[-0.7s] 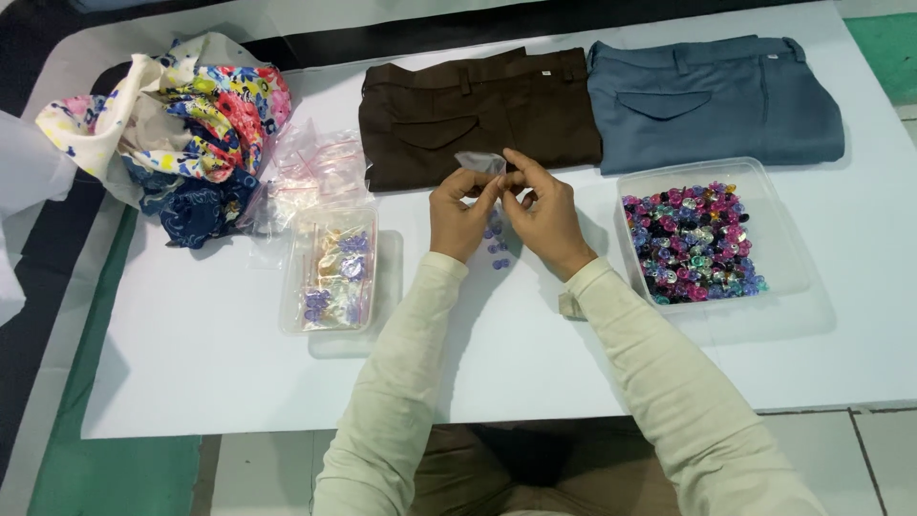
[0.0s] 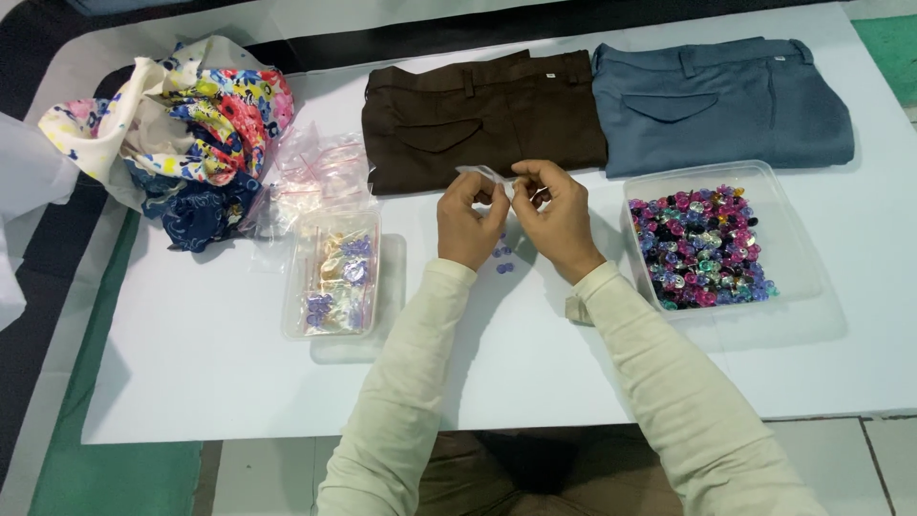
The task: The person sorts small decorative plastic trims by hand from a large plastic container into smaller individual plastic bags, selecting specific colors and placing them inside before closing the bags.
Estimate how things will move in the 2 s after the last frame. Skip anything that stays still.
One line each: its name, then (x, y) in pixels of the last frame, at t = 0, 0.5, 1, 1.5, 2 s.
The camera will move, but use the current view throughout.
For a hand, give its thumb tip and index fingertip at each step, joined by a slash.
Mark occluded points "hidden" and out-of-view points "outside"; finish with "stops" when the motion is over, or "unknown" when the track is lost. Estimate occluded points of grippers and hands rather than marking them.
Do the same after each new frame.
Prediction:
small clear plastic bag: (489, 175) (491, 175) (507, 178) (500, 159) (492, 161)
left hand: (501, 185)/(497, 201) (503, 192)/(501, 205) (500, 186)/(509, 177) (491, 191)/(488, 159) (496, 188)/(497, 182)
right hand: (518, 188)/(512, 167) (504, 201)/(501, 170) (513, 185)/(510, 176) (511, 189)/(500, 171) (508, 195)/(509, 179)

